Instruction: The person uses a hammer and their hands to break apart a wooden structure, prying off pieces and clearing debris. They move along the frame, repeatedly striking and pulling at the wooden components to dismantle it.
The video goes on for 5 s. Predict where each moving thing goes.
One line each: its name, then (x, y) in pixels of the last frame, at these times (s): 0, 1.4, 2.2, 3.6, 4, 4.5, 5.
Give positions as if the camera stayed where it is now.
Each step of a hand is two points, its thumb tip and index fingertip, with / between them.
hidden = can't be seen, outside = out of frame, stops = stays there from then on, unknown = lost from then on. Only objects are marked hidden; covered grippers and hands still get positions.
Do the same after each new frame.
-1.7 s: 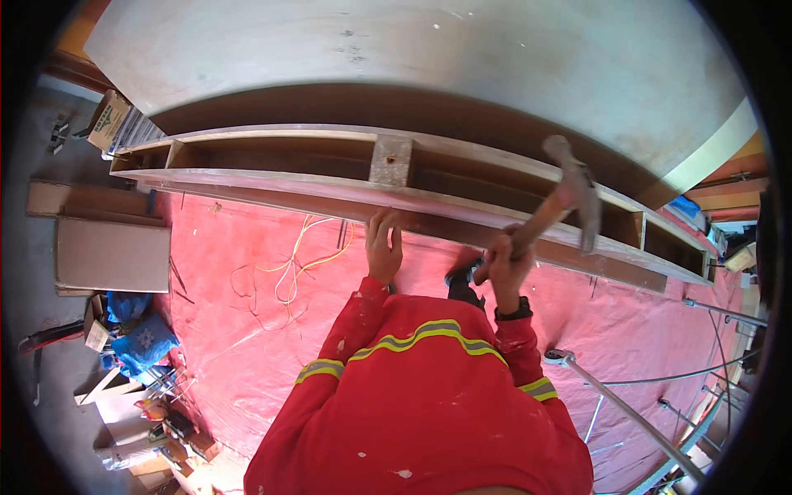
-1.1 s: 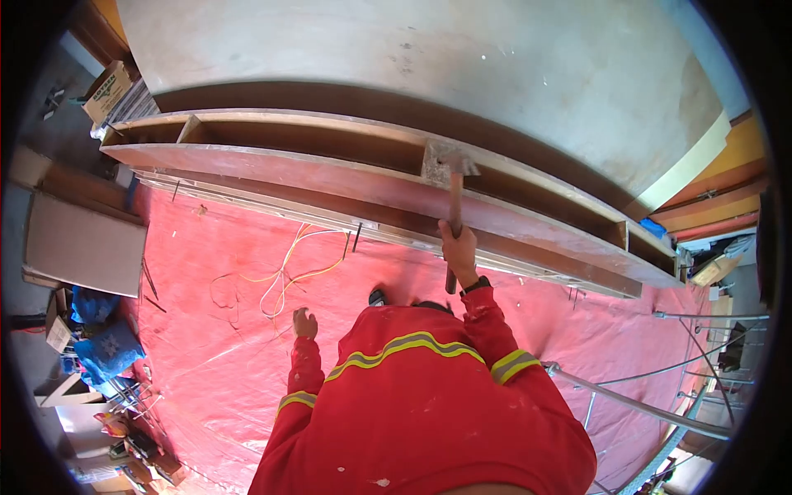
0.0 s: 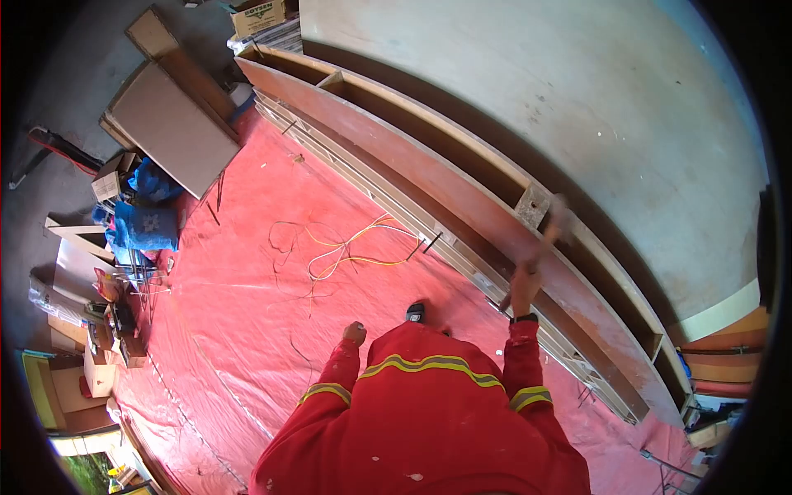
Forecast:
claw hammer with wooden handle: (542, 244) (619, 231) (521, 230) (622, 193) (619, 140) (602, 154) (551, 209)
long hollow wooden frame: (501, 204) (501, 204) (501, 204) (508, 214) stops
left hand: (365, 327)/(363, 324) (374, 313)/(372, 308) (397, 208)/(399, 203) (454, 158)/(456, 152) stops
right hand: (526, 255)/(524, 266) (569, 209)/(566, 216) (504, 247)/(505, 257) (563, 201)/(563, 207) (563, 182)/(567, 188) (574, 191)/(580, 201) (565, 232)/(571, 236)

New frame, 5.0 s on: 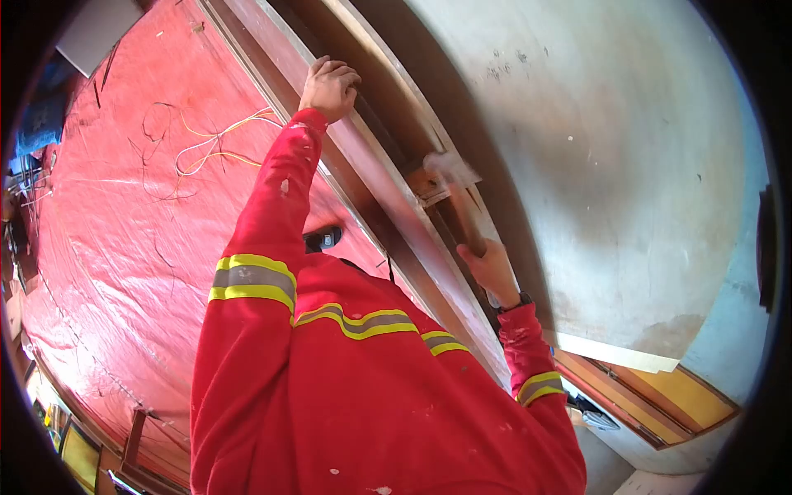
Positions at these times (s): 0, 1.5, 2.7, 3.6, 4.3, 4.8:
claw hammer with wooden handle: (462, 205) (581, 203) (494, 248) (499, 248) (450, 215) (442, 222)
long hollow wooden frame: (406, 167) (416, 171) (407, 179) (415, 180) (400, 174) (382, 158)
left hand: (349, 87)/(356, 79) (346, 85)/(354, 78) (351, 88)/(359, 79) (348, 88)/(357, 76) (365, 145)/(343, 119) (461, 270)/(419, 247)
right hand: (467, 246)/(473, 249) (512, 232)/(512, 244) (506, 290)/(517, 292) (524, 275)/(537, 268) (459, 245)/(466, 235) (446, 249)/(448, 239)

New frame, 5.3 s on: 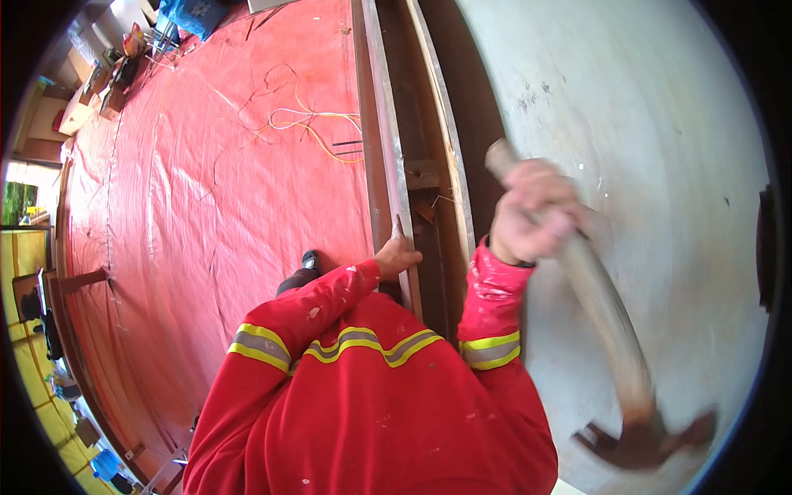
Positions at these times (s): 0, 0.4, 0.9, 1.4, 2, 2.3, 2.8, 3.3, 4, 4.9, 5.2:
claw hammer with wooden handle: (603, 312) (434, 193) (469, 193) (439, 208) (438, 205) (496, 217) (432, 220) (426, 266) (429, 56) (430, 23) (411, 121)
long hollow wooden frame: (418, 161) (415, 157) (418, 162) (418, 158) (418, 160) (416, 161) (413, 168) (420, 179) (406, 110) stops
left hand: (417, 257)/(392, 222) (415, 253)/(410, 256) (419, 257)/(413, 256) (420, 261)/(416, 259) (419, 259)/(398, 223) (419, 256)/(390, 222) (418, 254)/(418, 245) (420, 250)/(412, 223) (371, 38)/(361, 40) (385, 32)/(370, 25) (385, 32)/(371, 25)
right hand: (546, 214)/(533, 205) (422, 230)/(434, 227) (435, 217)/(438, 222) (427, 248)/(433, 243) (423, 242)/(428, 241) (445, 208)/(445, 222) (426, 263)/(439, 255) (427, 304)/(439, 295) (421, 90)/(435, 90) (407, 40)/(423, 43) (411, 124)/(426, 134)

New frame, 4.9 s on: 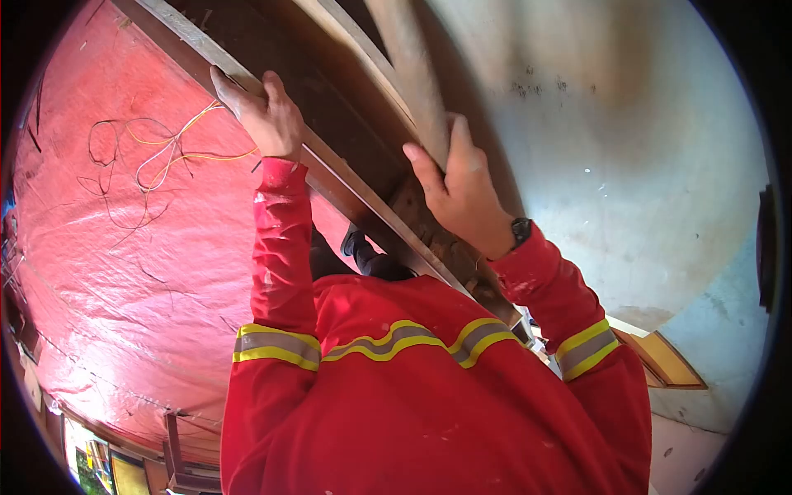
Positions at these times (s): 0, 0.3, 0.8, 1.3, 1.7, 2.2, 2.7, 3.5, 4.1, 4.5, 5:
claw hammer with wooden handle: (408, 56) (426, 217) (414, 187) (408, 57) (472, 243) (479, 224) (482, 289) (548, 283) (482, 289) (491, 316) (473, 333)
long hollow wooden frame: (371, 155) (377, 164) (377, 162) (358, 157) (377, 179) (360, 180) (359, 175) (353, 160) (367, 103) stops
left hand: (271, 75)/(219, 70) (271, 75)/(221, 69) (247, 80)/(221, 73) (249, 79)/(227, 66) (257, 76)/(231, 66) (253, 75)/(238, 59) (254, 68)/(230, 56) (243, 55)/(221, 53) (293, 292)/(292, 291) (288, 252)/(283, 249) (343, 242)/(346, 225)
right hand: (413, 166)/(432, 140) (446, 245)/(459, 236) (451, 237)/(465, 225) (427, 157)/(449, 129) (489, 269)/(495, 259) (501, 303)/(509, 279) (484, 333)/(482, 330) (526, 319)/(520, 315) (476, 328)/(481, 306) (476, 346)/(475, 333) (444, 371)/(451, 357)

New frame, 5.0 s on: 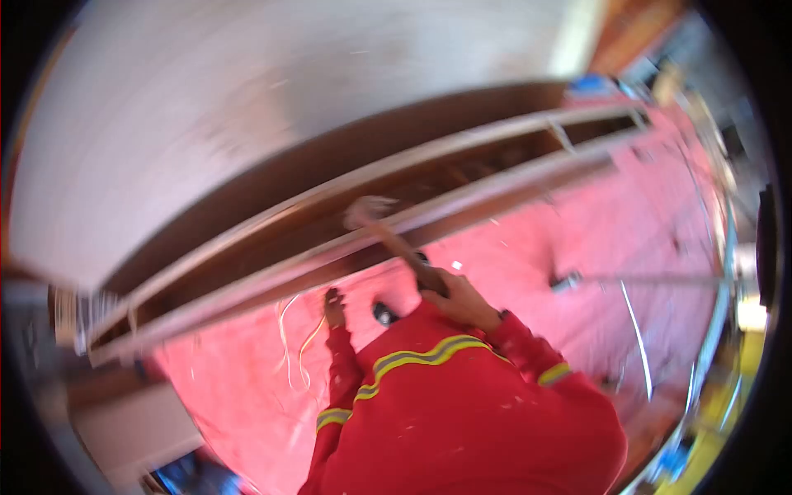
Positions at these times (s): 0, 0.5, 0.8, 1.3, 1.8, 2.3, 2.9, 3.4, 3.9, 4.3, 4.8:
claw hammer with wooden handle: (392, 241) (270, 342) (217, 342) (142, 338) (131, 351) (141, 460) (125, 358) (137, 415) (124, 358) (134, 377) (110, 361)
long hollow wooden frame: (377, 210) (377, 210) (377, 210) (377, 210) (377, 210) (215, 280) (218, 271) (210, 279) (198, 289) (190, 293) (178, 303)
left hand: (335, 296)/(330, 286) (297, 392)/(295, 391) (285, 398)/(286, 396) (213, 434)/(213, 433) (144, 375)/(145, 372) (112, 341)/(116, 344) (119, 341)/(116, 344) stops
right hand: (424, 294)/(426, 274) (305, 370)/(310, 364) (247, 367)/(251, 364) (139, 351)/(143, 348) (135, 359)/(136, 361) (137, 452)/(144, 444) (129, 371)/(132, 375) (133, 386)/(134, 388) (128, 365)/(130, 371) (133, 365)/(134, 365) (116, 367)/(119, 372)

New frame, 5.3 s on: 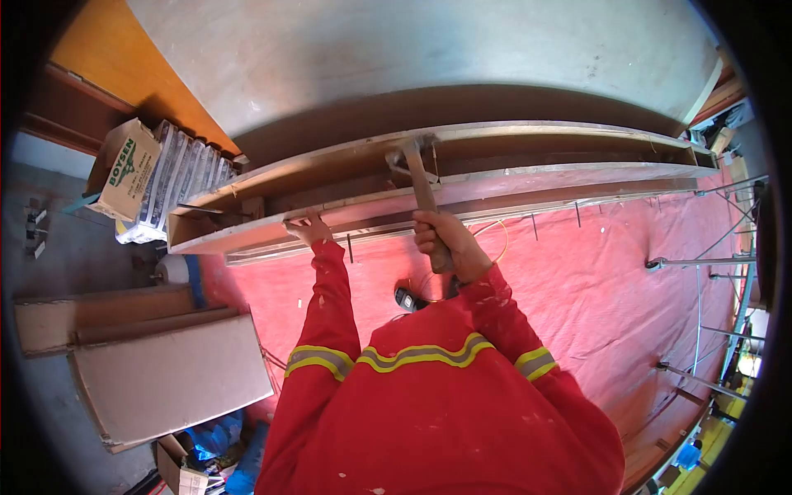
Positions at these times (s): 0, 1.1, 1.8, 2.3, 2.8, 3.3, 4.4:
claw hammer with wooden handle: (422, 189) (472, 163) (670, 136) (455, 132) (456, 147) (457, 151) (561, 108)
long hollow wooden frame: (538, 155) (526, 165) (497, 140) (504, 137) (505, 156) (502, 158) (499, 160)
left hand: (308, 206)/(283, 213) (298, 209)/(294, 214) (347, 115)/(341, 104) (345, 112)/(338, 105) (346, 116)/(342, 110) (350, 117)/(343, 113) (353, 123)/(349, 127)
right hand: (422, 211)/(428, 216) (466, 175)/(462, 176) (630, 152)/(627, 155) (456, 137)/(454, 139) (450, 160)/(449, 164) (456, 168)/(454, 179) (558, 116)/(552, 119)

